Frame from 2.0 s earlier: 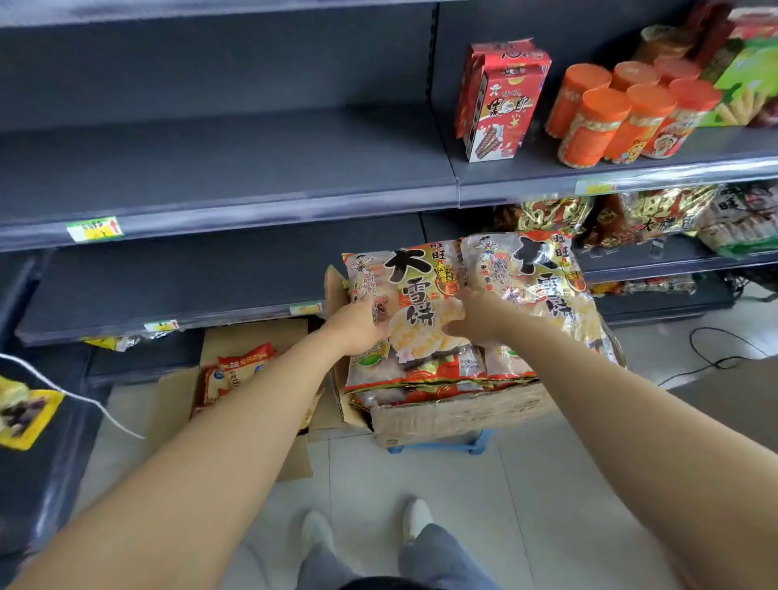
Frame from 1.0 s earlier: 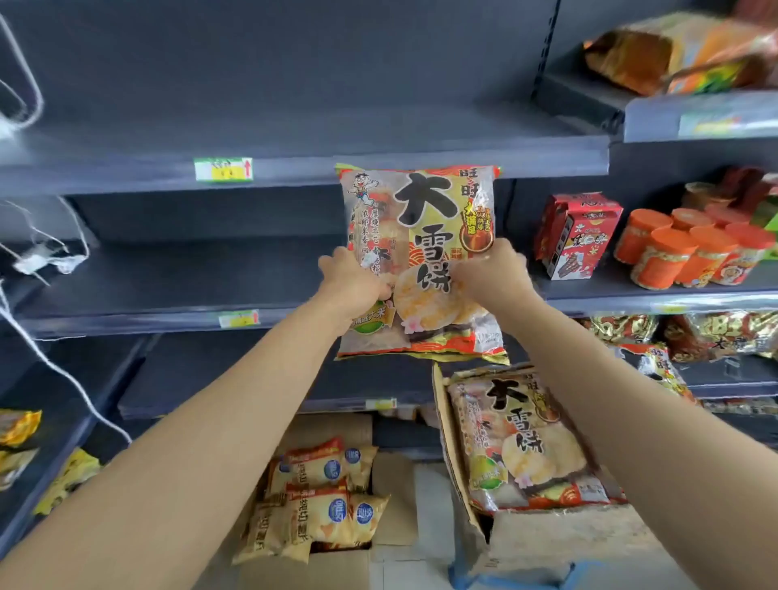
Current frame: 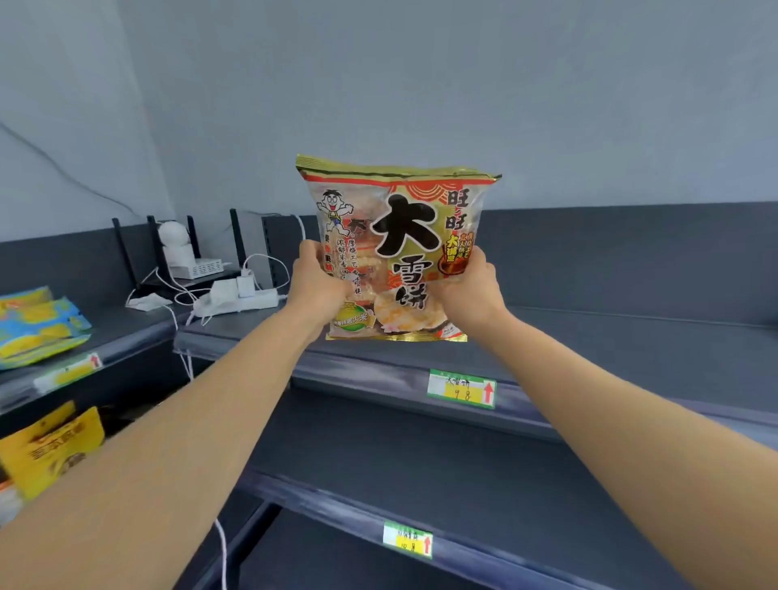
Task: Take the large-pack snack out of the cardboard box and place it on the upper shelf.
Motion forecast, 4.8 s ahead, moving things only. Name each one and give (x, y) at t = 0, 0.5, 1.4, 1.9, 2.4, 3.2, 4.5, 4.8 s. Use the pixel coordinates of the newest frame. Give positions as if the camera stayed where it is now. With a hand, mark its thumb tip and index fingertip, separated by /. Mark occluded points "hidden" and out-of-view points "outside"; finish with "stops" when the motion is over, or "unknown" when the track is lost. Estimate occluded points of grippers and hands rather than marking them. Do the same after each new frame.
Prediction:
large pale rice cracker bag: (396, 249) (353, 247) (360, 258) stops
large pale rice cracker bag: outside outside outside outside outside outside outside (549, 272)
left hand: (350, 286)/(330, 251) (318, 263)/(307, 239) (332, 274)/(330, 260) (381, 285)/(395, 276) outside outside outside/(753, 378) (518, 319)/(490, 256)
right hand: (426, 275)/(447, 254) (369, 266)/(388, 249) (368, 276)/(384, 264) (419, 303)/(427, 289) outside unknown

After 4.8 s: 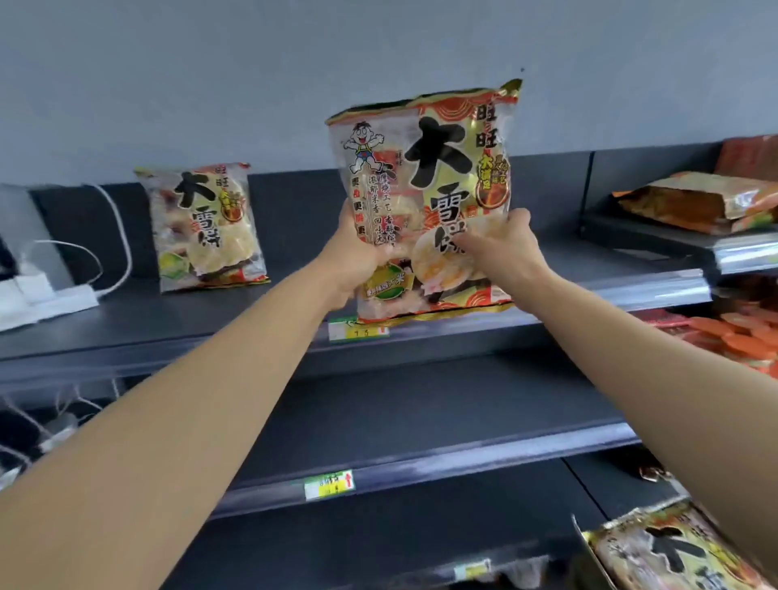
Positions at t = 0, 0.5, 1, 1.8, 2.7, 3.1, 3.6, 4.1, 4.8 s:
large pale rice cracker bag: (429, 204) (319, 183) (332, 207) (313, 208) (332, 203) stops
left hand: (411, 248)/(373, 200) (289, 225)/(249, 183) (298, 232)/(277, 205) (285, 227)/(272, 221) (554, 323)/(563, 317) outside outside outside outside
right hand: (451, 230)/(493, 220) (353, 214)/(374, 196) (356, 226)/(367, 227) (331, 225)/(344, 211) (627, 342)/(623, 332) outside outside outside outside

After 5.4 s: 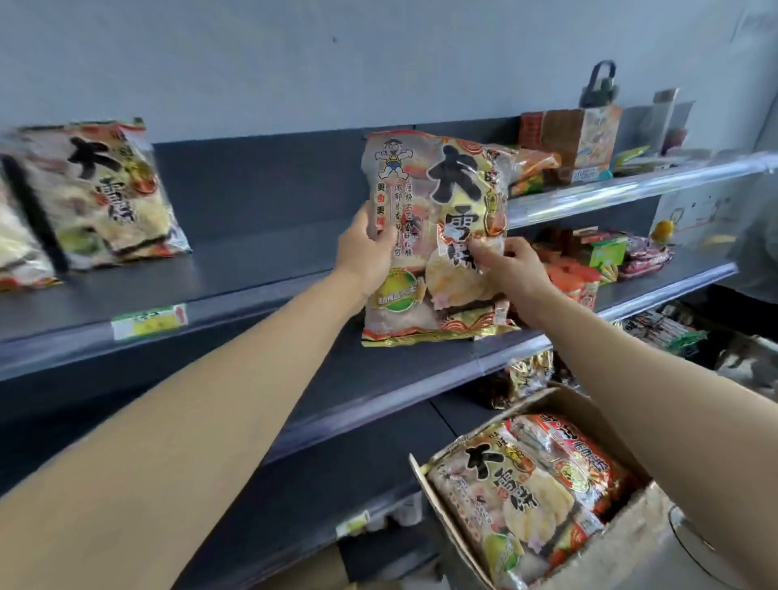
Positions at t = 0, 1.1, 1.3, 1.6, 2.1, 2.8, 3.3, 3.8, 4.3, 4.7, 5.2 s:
large pale rice cracker bag: (439, 237) (227, 175) (235, 185) (233, 195) (237, 194) (232, 187) stops
large pale rice cracker bag: (508, 501) (508, 501) (508, 501) (508, 501) (508, 501) (508, 501) (508, 501) (508, 501) (513, 501) (520, 499) (508, 433)
left hand: (393, 221)/(378, 197) (176, 199)/(169, 174) (193, 207)/(165, 177) (193, 214)/(169, 188) (195, 211)/(178, 187) (279, 218)/(287, 205) (468, 373)/(471, 361) (504, 476)/(501, 470) (493, 484)/(475, 495) (495, 497)/(491, 487) (485, 426)/(458, 409)
right hand: (467, 241)/(485, 245) (246, 175)/(268, 176) (247, 186)/(270, 188) (250, 195)/(273, 189) (259, 200)/(279, 185) (318, 208)/(329, 192) (504, 359)/(519, 349) (537, 452)/(541, 439) (528, 474)/(535, 473) (524, 454)/(538, 459) (533, 404)/(540, 427)

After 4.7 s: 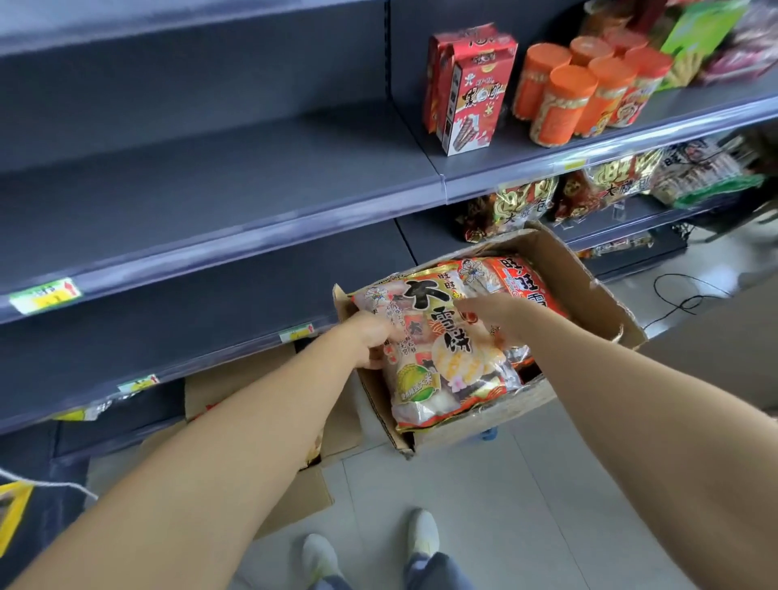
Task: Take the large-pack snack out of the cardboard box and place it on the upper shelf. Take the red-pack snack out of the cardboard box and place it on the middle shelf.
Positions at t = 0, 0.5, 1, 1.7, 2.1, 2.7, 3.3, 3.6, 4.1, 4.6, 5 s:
large pale rice cracker bag: (435, 344) (432, 275) outside outside outside outside outside stops
left hand: (403, 342)/(401, 332) (391, 271)/(366, 245) outside outside outside outside outside outside (383, 285)/(394, 271) (408, 340)/(404, 342) (418, 341)/(413, 341)
right hand: (449, 303)/(472, 306) (466, 249)/(475, 276) outside outside outside outside outside outside (432, 293)/(448, 292) (451, 334)/(467, 339) (457, 326)/(467, 334)

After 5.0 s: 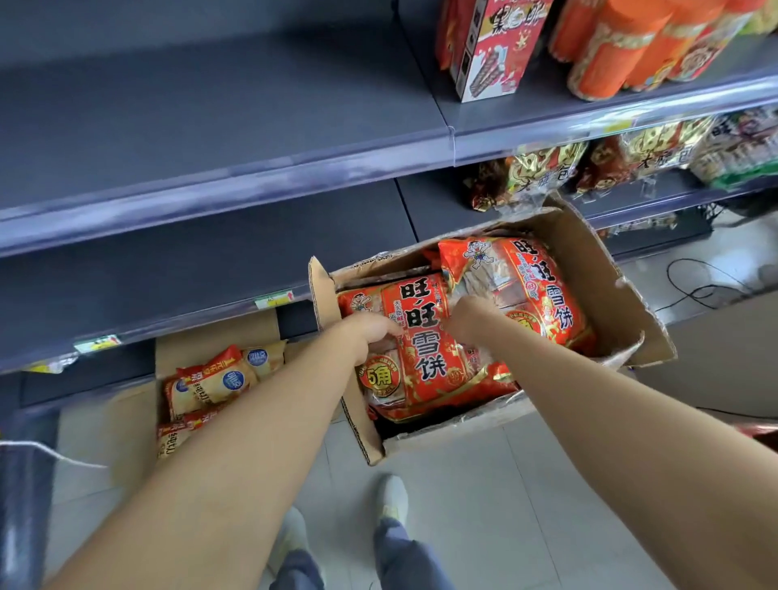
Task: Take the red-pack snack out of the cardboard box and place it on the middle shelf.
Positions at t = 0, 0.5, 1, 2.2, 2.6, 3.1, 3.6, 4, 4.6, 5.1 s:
red rice cracker bag: (416, 343) (425, 345) (427, 321) outside outside outside outside outside outside outside
left hand: (403, 334)/(397, 333) (420, 331)/(401, 328) (411, 301)/(356, 273) outside outside outside outside outside outside outside
right hand: (450, 321)/(462, 329) (457, 334)/(459, 337) (468, 321)/(470, 315) outside outside outside outside outside outside outside

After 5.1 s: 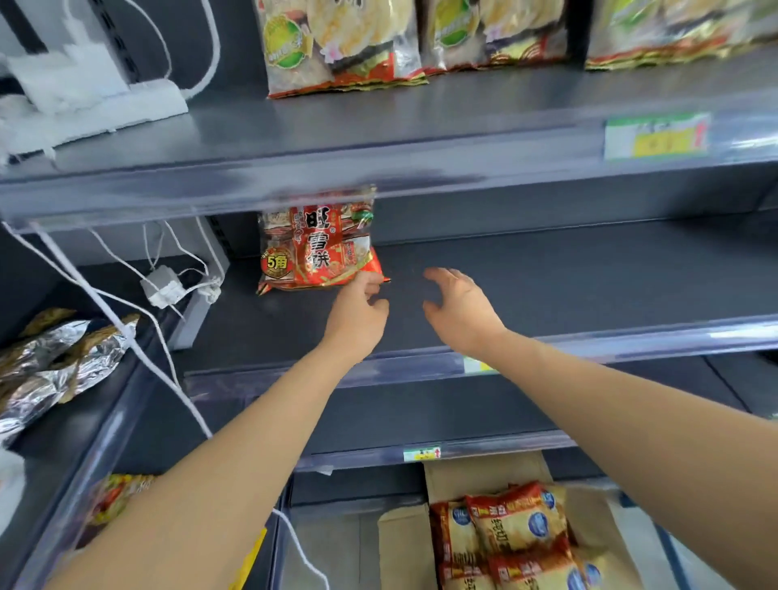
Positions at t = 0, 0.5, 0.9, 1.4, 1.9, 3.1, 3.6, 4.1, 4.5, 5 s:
red rice cracker bag: hidden outside outside outside outside outside (629, 322) (414, 304) (322, 268) (315, 269)
left hand: (381, 302)/(383, 278) outside outside outside outside outside (597, 375)/(545, 310) (375, 347)/(348, 300) (272, 292)/(257, 268) (263, 278)/(251, 260)
right hand: (428, 298)/(426, 267) outside outside outside outside outside (702, 341)/(672, 300) (466, 327)/(463, 279) (348, 297)/(363, 267) (341, 287)/(347, 261)

